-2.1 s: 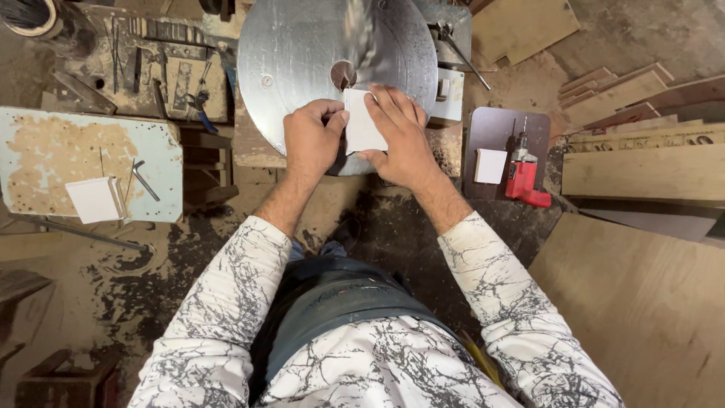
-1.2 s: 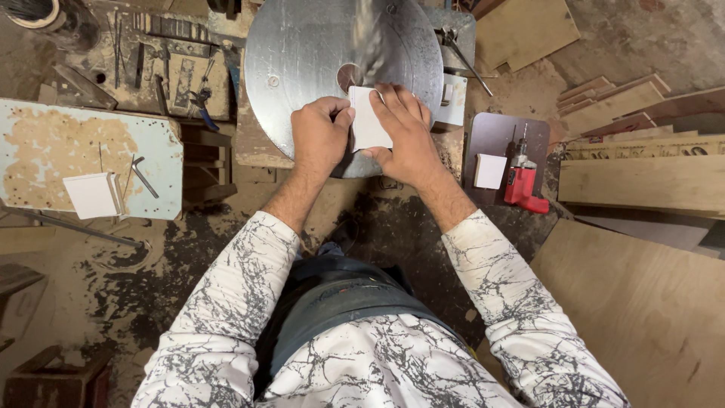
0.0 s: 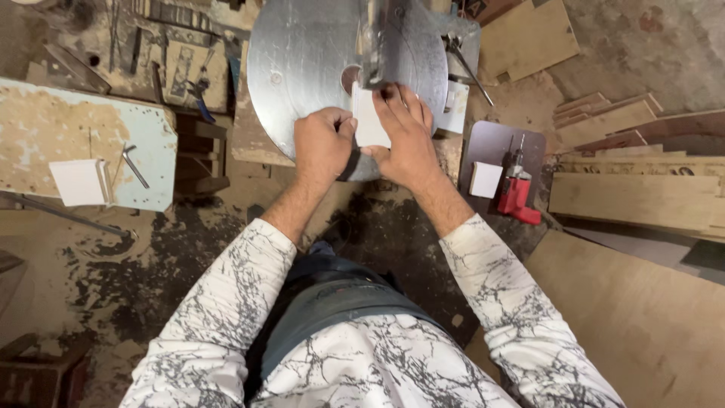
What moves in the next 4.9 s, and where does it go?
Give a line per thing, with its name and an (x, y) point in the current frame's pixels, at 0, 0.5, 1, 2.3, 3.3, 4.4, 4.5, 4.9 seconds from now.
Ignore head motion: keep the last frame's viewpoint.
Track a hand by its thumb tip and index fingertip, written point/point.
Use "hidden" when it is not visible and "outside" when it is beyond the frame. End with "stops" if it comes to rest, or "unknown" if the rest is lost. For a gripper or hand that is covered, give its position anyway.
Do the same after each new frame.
white-faced square wood block: (374, 114) (373, 110) (374, 106) (376, 91) (376, 81) (376, 64) stops
left hand: (352, 122)/(351, 122) (353, 114)/(350, 114) (353, 110)/(352, 111) (354, 111)/(352, 114) (361, 60)/(349, 61) (360, 44)/(351, 46) stops
right hand: (365, 152)/(375, 95) (367, 146)/(377, 88) (368, 140)/(377, 85) (366, 124)/(375, 79) (365, 119)/(375, 75) (364, 99)/(391, 37) (366, 101)/(385, 36) (367, 99)/(381, 49)

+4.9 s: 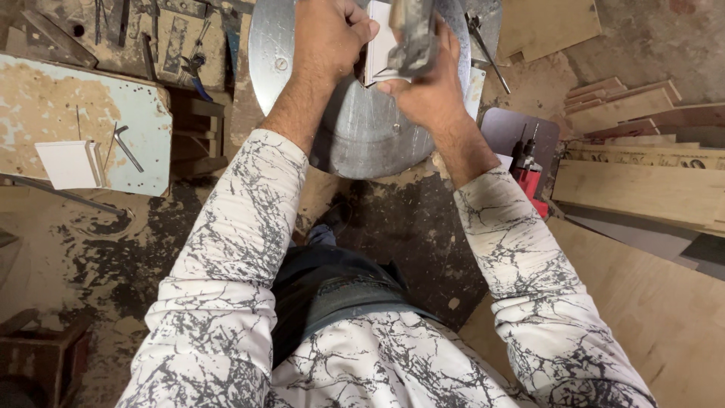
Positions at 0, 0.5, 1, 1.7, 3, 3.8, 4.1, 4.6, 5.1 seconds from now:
white-faced square wood block: (387, 43) (387, 42) (368, 147) (215, 201) (65, 165) stops
white-faced square wood block: (503, 163) (503, 163) (503, 163) (503, 163) (503, 163) (499, 166) (500, 183) (392, 159) (382, 135)
left hand: (372, 21)/(366, 26) (375, 20)/(364, 29) (349, 184)/(338, 163) (185, 239)/(163, 200) (261, 235)/(255, 230) (373, 249)/(367, 236) (389, 230)/(382, 221) (352, 144)/(344, 128) (358, 121)/(355, 114)
right hand: (379, 87)/(397, 31) (378, 87)/(394, 39) (362, 194)/(377, 134) (197, 243)/(148, 200) (409, 227)/(422, 226) (472, 176)/(497, 175) (478, 198)/(493, 176) (378, 197)/(388, 133) (373, 172)/(384, 104)

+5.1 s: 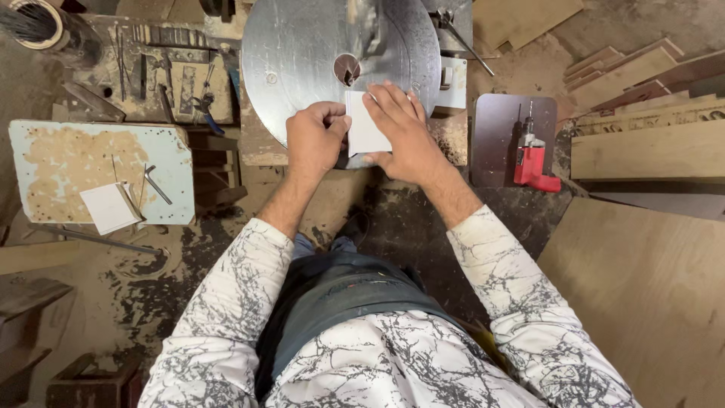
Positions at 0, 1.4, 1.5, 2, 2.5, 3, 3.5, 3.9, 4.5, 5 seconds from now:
white-faced square wood block: (368, 122) (369, 107) (368, 105) (368, 102) (369, 101) (368, 97) (369, 96) (367, 94) (366, 91) (369, 99)
left hand: (348, 117)/(345, 112) (349, 102)/(346, 94) (348, 102)/(345, 95) (350, 100)/(348, 93) (349, 100)/(345, 91) (348, 94)/(346, 87) (351, 109)/(349, 103) (349, 108)/(349, 102) (348, 105)/(347, 98) (351, 113)/(351, 107)
right hand: (369, 161)/(367, 97) (366, 148)/(368, 81) (367, 147)/(368, 80) (368, 144)/(368, 78) (368, 144)/(368, 79) (367, 139)/(368, 74) (372, 137)/(368, 76) (369, 135)/(368, 75) (367, 130)/(367, 73) (368, 139)/(369, 76)

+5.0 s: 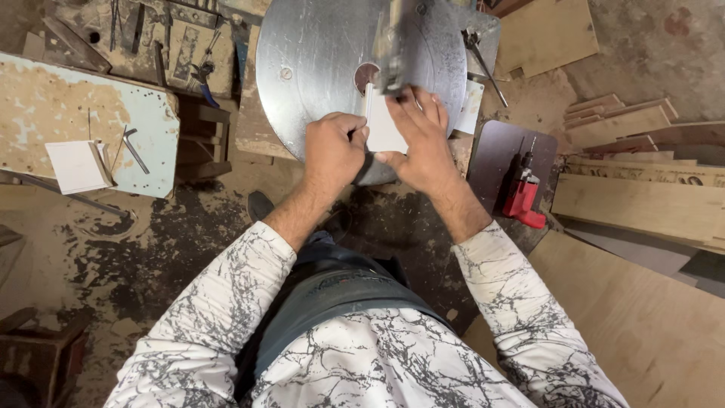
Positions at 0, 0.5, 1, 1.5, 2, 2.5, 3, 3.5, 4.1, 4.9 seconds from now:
white-faced square wood block: (387, 119) (389, 117) (385, 111) (386, 111) (388, 105) (388, 101) (388, 98) (389, 95) (388, 88) (390, 78)
left hand: (364, 127)/(365, 120) (366, 128)/(367, 124) (362, 119)/(363, 112) (363, 120)/(364, 114) (364, 113)/(365, 108) (366, 109)/(367, 104) (361, 102)/(362, 94) (363, 131)/(375, 65) (367, 124)/(378, 59) (368, 116)/(379, 50)
right hand: (376, 156)/(390, 93) (377, 155)/(390, 92) (373, 151)/(388, 93) (375, 150)/(389, 91) (375, 143)/(388, 90) (375, 137)/(385, 87) (378, 135)/(386, 88) (379, 133)/(386, 82) (378, 128)/(386, 84) (381, 119)/(392, 75)

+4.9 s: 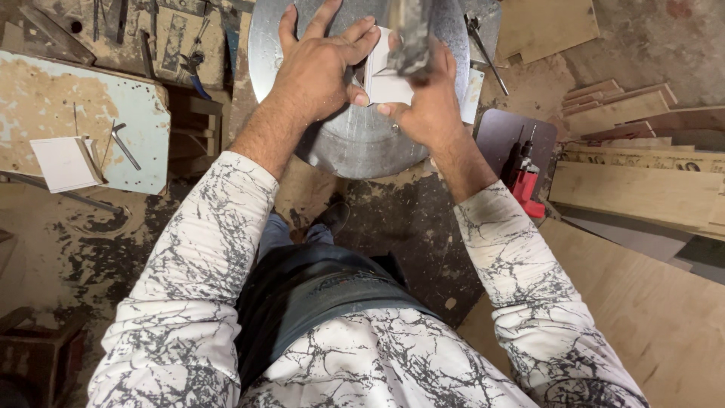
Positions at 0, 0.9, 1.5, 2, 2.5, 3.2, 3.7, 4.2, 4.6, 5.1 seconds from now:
white-faced square wood block: (389, 67) (389, 56) (387, 49) (387, 47) (388, 80) (383, 155) (382, 154) (136, 238) (58, 194) (63, 171)
left hand: (366, 107)/(376, 37) (374, 56)/(377, 25) (376, 47)/(377, 20) (380, 45)/(371, 20) (345, 53)/(345, 17) (397, 199)/(355, 132) (399, 195)/(353, 141) (171, 238)/(93, 241) (60, 186)/(49, 221) (84, 183)/(85, 182)
right hand: (379, 109)/(390, 63) (377, 98)/(395, 45) (381, 92)/(394, 45) (379, 86)/(397, 41) (376, 121)/(389, 79) (461, 123)/(475, 103) (465, 104)/(476, 76) (379, 242)/(384, 232) (262, 236)/(265, 227) (57, 163)/(49, 128)

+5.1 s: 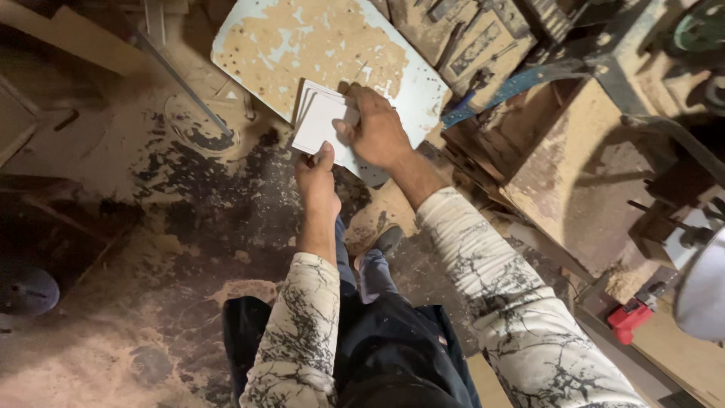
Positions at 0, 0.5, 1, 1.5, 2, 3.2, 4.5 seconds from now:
white-faced square wood block: (321, 110) (313, 113) (304, 83) hidden hidden hidden hidden
white-faced square wood block: (323, 127) (320, 127) (308, 93) (332, 208) outside outside outside
stack of white-faced wood blocks: (314, 102) (307, 100) (300, 69) (328, 176) hidden hidden hidden
left hand: (328, 146)/(315, 138) (319, 145)/(299, 118) (302, 102)/(262, 67) (317, 218)/(298, 188) outside/(323, 388) outside outside
right hand: (339, 125)/(353, 85) (337, 135)/(340, 76) (321, 98)/(327, 46) (346, 207)/(354, 174) outside/(337, 393) outside outside

